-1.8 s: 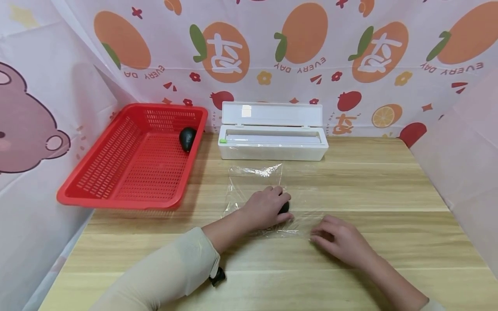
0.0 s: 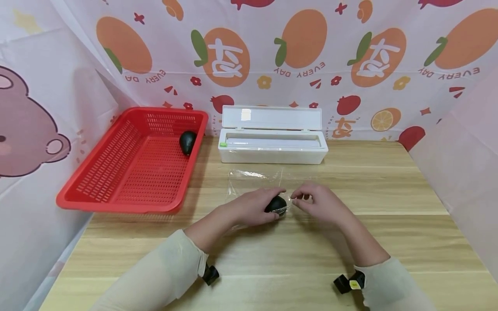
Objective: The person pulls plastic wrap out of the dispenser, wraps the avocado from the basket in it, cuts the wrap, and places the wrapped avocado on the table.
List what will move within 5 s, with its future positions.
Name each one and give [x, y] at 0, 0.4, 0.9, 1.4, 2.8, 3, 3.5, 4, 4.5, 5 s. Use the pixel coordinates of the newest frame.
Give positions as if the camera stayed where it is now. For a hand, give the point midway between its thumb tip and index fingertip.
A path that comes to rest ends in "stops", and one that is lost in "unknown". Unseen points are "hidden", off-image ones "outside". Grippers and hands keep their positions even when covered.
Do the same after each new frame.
dark avocado: [275, 206] [275, 203] [271, 205] [271, 205] [270, 201] [270, 201] [271, 201] [272, 198] [271, 195] [271, 194]
left hand: [270, 203] [272, 199] [260, 199] [247, 197] [259, 196] [259, 195] [259, 200] [258, 196] [259, 194] [256, 192]
right hand: [279, 202] [265, 205] [264, 203] [264, 202] [262, 200] [263, 200] [263, 197] [262, 195] [263, 193] [265, 191]

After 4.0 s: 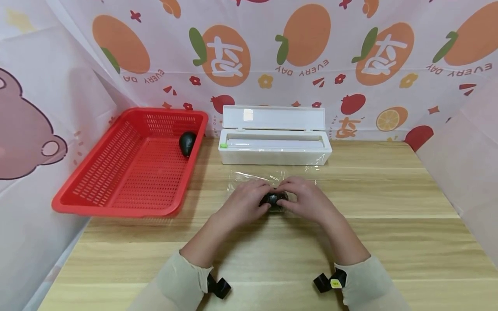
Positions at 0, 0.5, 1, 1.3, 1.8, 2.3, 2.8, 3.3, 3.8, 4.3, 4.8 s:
dark avocado: [274, 200] [273, 198] [272, 196] [272, 196] [274, 195] [274, 193] [275, 194] [275, 193] [275, 191] stops
clear plastic wrap sheet: [274, 190] [273, 188] [273, 187] [273, 186] [274, 186] [275, 184] [275, 184] [275, 184] [275, 183] stops
left hand: [259, 199] [260, 197] [257, 195] [258, 196] [259, 195] [259, 193] [264, 193] [263, 193] [262, 191] [261, 190] [259, 187]
right hand: [263, 198] [264, 196] [267, 194] [266, 193] [266, 192] [265, 196] [265, 193] [272, 190] [275, 190] [268, 187] [262, 190]

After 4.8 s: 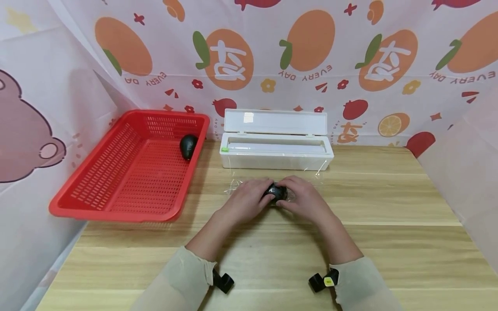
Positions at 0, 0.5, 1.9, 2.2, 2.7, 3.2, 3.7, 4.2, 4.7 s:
dark avocado: [275, 193] [274, 190] [273, 185] [273, 186] [272, 184] [271, 182] [272, 181] [273, 177] [274, 177]
clear plastic wrap sheet: [275, 184] [274, 183] [273, 180] [274, 181] [273, 179] [272, 178] [272, 176] stops
left hand: [261, 191] [260, 191] [257, 184] [258, 187] [256, 183] [253, 183] [253, 181] [258, 177] [261, 177]
right hand: [263, 195] [264, 190] [263, 188] [263, 188] [264, 184] [264, 181] [263, 182] [265, 177] [274, 168]

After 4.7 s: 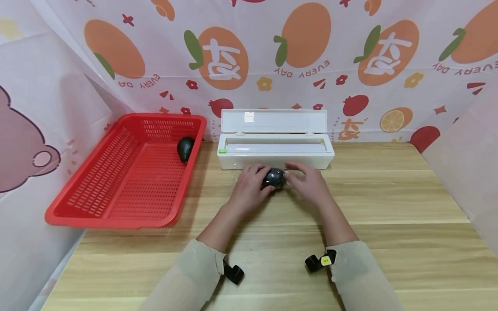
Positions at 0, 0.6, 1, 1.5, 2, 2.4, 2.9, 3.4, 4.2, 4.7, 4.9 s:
left hand: [259, 178] [259, 177] [259, 176] [249, 170] [257, 170] [258, 176] [256, 173] [255, 172] [247, 169] stops
right hand: [272, 168] [269, 168] [273, 169] [262, 172] [261, 171] [263, 168] [274, 166] [258, 175] stops

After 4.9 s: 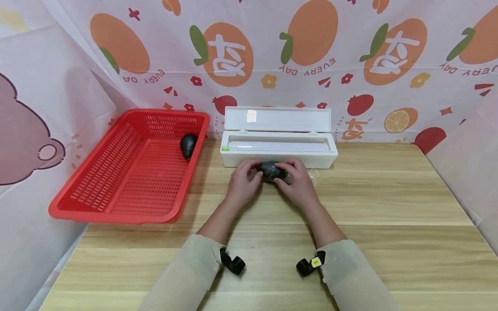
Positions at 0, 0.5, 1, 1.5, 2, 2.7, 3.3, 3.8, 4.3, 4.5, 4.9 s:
clear plastic wrap sheet: [273, 170] [272, 171] [273, 172] [272, 170] [271, 169] [252, 166] stops
left hand: [248, 167] [229, 154] [219, 145] [222, 147] stops
right hand: [262, 173] [264, 172] [261, 173] [261, 174] [263, 173] [220, 153] [213, 149] [214, 150] [221, 151] [224, 151] [234, 150]

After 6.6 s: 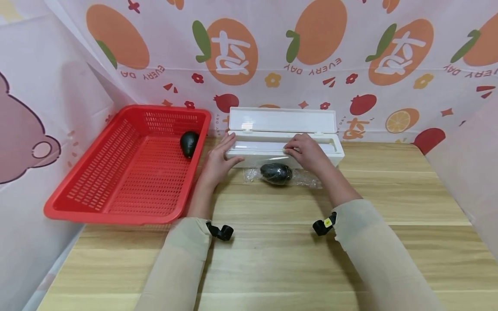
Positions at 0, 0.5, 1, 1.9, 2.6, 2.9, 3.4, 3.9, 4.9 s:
dark avocado: [276, 174] [276, 174] [276, 174] [276, 174] [278, 179] [279, 184] [278, 189] [283, 185] [293, 185]
clear plastic wrap sheet: [279, 175] [279, 175] [279, 175] [279, 175] [280, 177] [283, 183] [282, 189] [289, 189] [305, 188]
left hand: [227, 147] [227, 147] [227, 147] [227, 146] [227, 146] [228, 146] [227, 149] [232, 154] [275, 176]
right hand: [271, 151] [293, 152] [319, 152] [311, 149] [280, 162] [279, 166] [261, 186] [271, 177] [276, 179]

